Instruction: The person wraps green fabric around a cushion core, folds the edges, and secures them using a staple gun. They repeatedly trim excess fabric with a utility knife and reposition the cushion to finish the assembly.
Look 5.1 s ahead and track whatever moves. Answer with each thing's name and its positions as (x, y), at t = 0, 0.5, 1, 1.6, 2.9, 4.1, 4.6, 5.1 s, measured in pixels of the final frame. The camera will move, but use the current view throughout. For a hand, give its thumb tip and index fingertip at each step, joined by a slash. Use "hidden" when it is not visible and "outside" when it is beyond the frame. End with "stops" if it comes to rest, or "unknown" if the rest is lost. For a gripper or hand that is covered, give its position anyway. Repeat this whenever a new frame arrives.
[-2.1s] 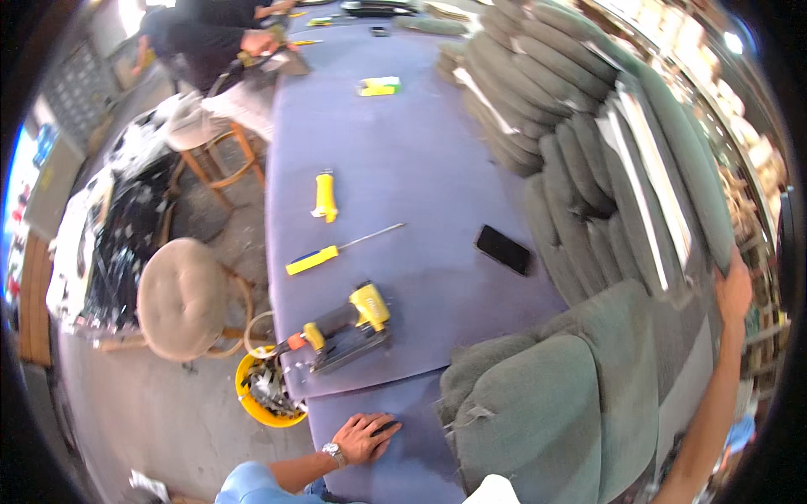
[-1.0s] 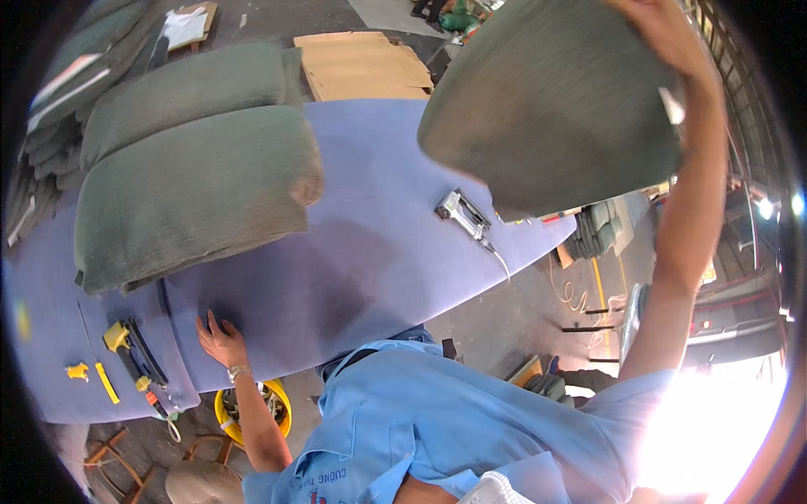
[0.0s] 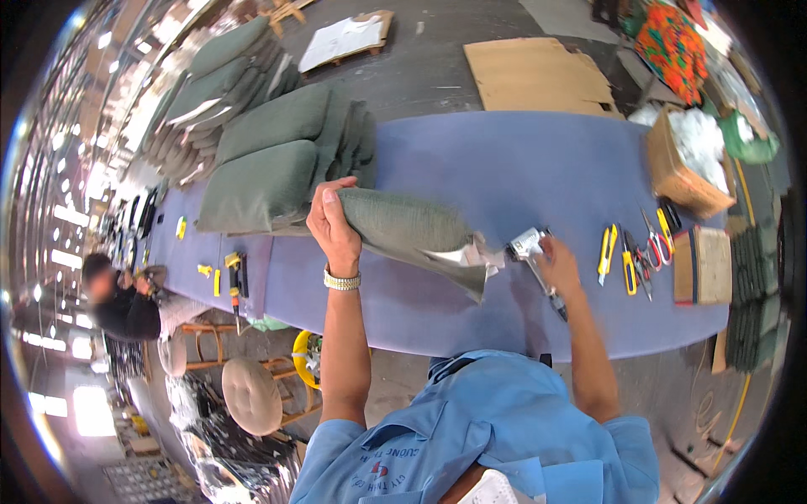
green fabric-covered cushion: (406, 231) (396, 253) (480, 207) (516, 215) (452, 350) (408, 330) (385, 318) (409, 280)
silver pneumatic staple gun: (532, 256) (553, 230) (556, 238) stops
left hand: (327, 190)/(351, 183) (278, 222)/(315, 214) (448, 136)/(429, 148) (481, 279)/(457, 264) (436, 331)/(447, 319) (383, 324)/(349, 272) (339, 286)/(324, 266) (397, 263)/(336, 232)
right hand: (540, 252)/(544, 238) (546, 235)/(550, 220) (503, 118)/(512, 118) (581, 109)/(568, 123) (476, 272)/(468, 274) (373, 234)/(361, 211) (347, 260)/(354, 211) (361, 168)/(370, 167)

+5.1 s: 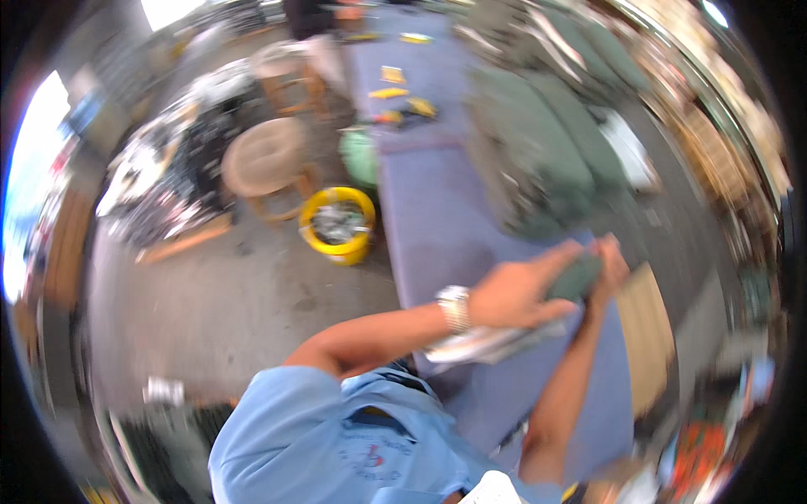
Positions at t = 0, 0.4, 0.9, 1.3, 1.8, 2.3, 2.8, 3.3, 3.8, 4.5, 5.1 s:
green fabric-covered cushion: (523, 321) (547, 354) (491, 350) (501, 371) (503, 358) (513, 340) (520, 343) (533, 346) (541, 353) (538, 360) (542, 351)
silver pneumatic staple gun: (544, 414) (544, 414) (544, 414) (544, 414) (544, 414) (544, 414) (544, 414) (544, 414) (549, 405) (577, 407) (577, 392)
left hand: (561, 317)/(568, 254) (513, 351)/(540, 324) (550, 321)/(545, 320) (563, 331)/(560, 331) (580, 324)/(578, 324) (573, 312)/(571, 321) (570, 327)/(564, 335) (581, 333)/(585, 339) (572, 354)/(587, 348) (558, 369)/(586, 355) (563, 365)/(585, 356)
right hand: (599, 250)/(596, 254) (629, 326)/(610, 309) (574, 345)/(560, 340) (579, 348)/(590, 341) (588, 329)/(587, 333) (582, 334)/(573, 329) (576, 350)/(564, 345) (574, 361)/(562, 357) (542, 403)/(558, 407) (572, 402)/(591, 384) (574, 395)/(587, 370)

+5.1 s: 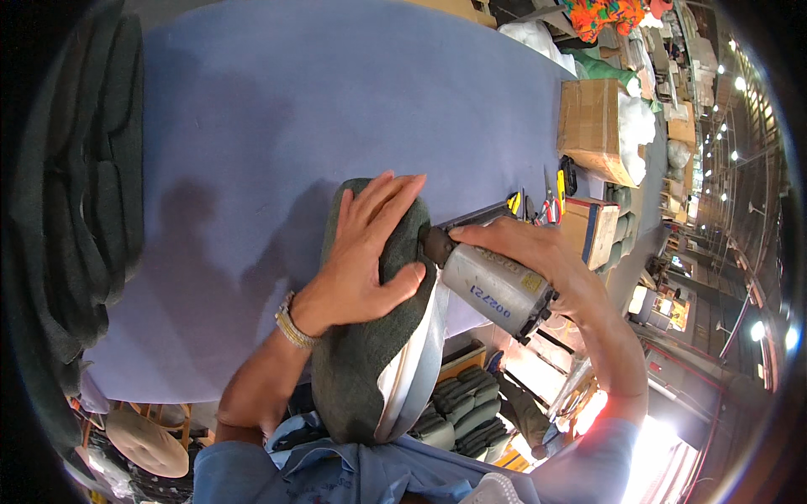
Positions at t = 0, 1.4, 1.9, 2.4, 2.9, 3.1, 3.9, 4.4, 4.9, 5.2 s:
green fabric-covered cushion: (376, 330) (375, 330) (326, 293) (525, 495) outside (445, 503) outside (319, 490) (304, 420) (334, 387)
silver pneumatic staple gun: (489, 280) (463, 252) (445, 267) (451, 322) stops
left hand: (416, 259)/(420, 183) (423, 146)/(402, 184) (323, 157)/(282, 141) (506, 497)/outside outside outside outside outside outside (344, 467)/(294, 467)
right hand: (493, 309)/(460, 228) (447, 275)/(437, 202) (426, 265)/(436, 239) (660, 317)/(676, 276) outside outside/(456, 475) (341, 457)/(305, 432) (320, 418)/(296, 407) (300, 227)/(280, 244) (444, 68)/(364, 95)

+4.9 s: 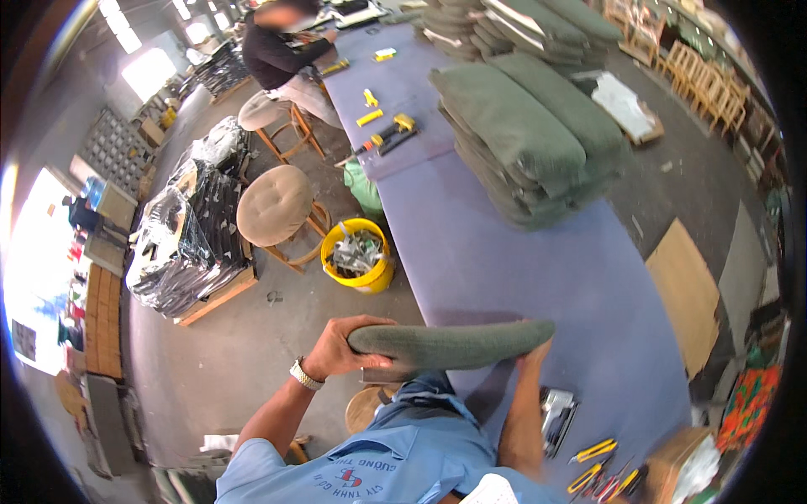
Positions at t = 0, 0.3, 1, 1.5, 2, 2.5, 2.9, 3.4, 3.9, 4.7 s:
green fabric-covered cushion: (448, 345) (541, 333) (557, 325) (512, 317) (502, 345) (467, 327) (453, 333) (471, 328) (516, 297) (552, 349)
left hand: (391, 366)/(390, 324) (447, 365)/(450, 322) (523, 346)/(522, 290) (512, 293)/(491, 271) (576, 320)/(542, 294) (506, 294)/(479, 277) (491, 271)/(466, 267) (508, 244)/(524, 233) (481, 340)/(483, 298) (569, 318)/(551, 327)
right hand: (556, 322)/(539, 316) (662, 294)/(642, 287) (628, 281)/(623, 287) (596, 296)/(564, 288) (585, 310)/(553, 300) (516, 330)/(522, 307) (482, 320)/(499, 324) (495, 307)/(503, 322) (549, 293)/(542, 305) (621, 318)/(620, 316)

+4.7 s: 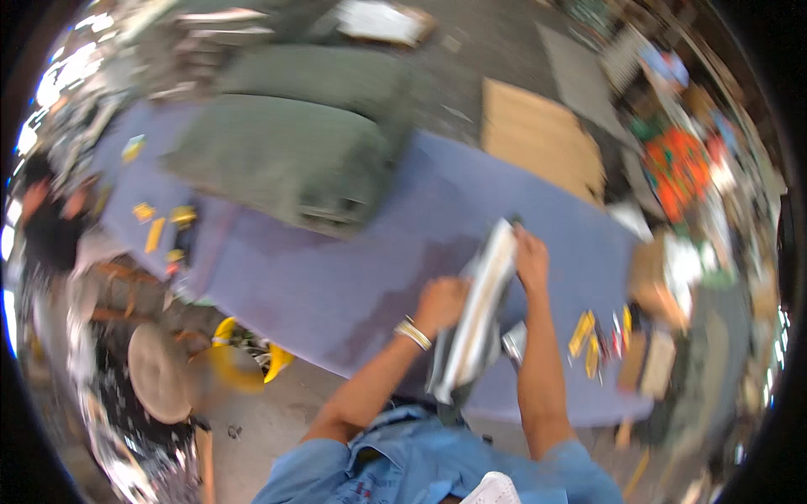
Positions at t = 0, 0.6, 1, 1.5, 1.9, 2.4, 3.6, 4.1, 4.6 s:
green fabric-covered cushion: (477, 312) (503, 322) (498, 312) (511, 330) (517, 310) (529, 305) (530, 280) (501, 271) (510, 265)
left hand: (472, 280)/(459, 295) (525, 248)/(524, 234) (525, 209)/(535, 227) (559, 251)/(548, 266) (548, 243)/(548, 253) (546, 260)/(554, 257) (523, 257)/(525, 261) (498, 211)/(498, 218) (532, 205)/(537, 213)
right hand: (519, 235)/(515, 230) (547, 246)/(537, 264) (541, 246)/(525, 257) (563, 265)/(552, 277) (556, 261)/(544, 274) (560, 260)/(545, 271) (556, 259)/(545, 253) (497, 229)/(502, 217) (491, 241)/(505, 229)

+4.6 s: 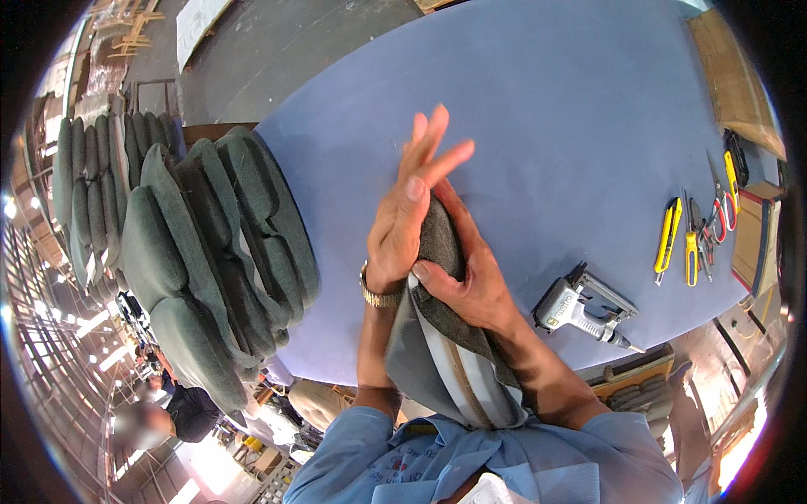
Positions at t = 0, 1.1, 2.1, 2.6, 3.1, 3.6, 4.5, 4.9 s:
green fabric-covered cushion: (444, 328) (473, 308) (455, 299) (436, 295) (464, 329) (478, 371) (422, 411) (454, 373)
silver pneumatic staple gun: (584, 309) (607, 281) (555, 295) (551, 275) (550, 287) (581, 306) (563, 364) (563, 364)
left hand: (418, 182)/(463, 147) (485, 254)/(469, 180) (479, 260)/(462, 181) (465, 262)/(434, 173) (418, 198)/(450, 167) (407, 187)/(469, 220) (322, 464)/(338, 450) (363, 411)/(389, 395)
right hand: (414, 268)/(443, 188) (586, 313)/(591, 240) (528, 324)/(493, 231) (520, 294)/(480, 209) (540, 329)/(510, 241) (566, 330)/(568, 287) (501, 339)/(504, 330) (513, 261)/(526, 226)

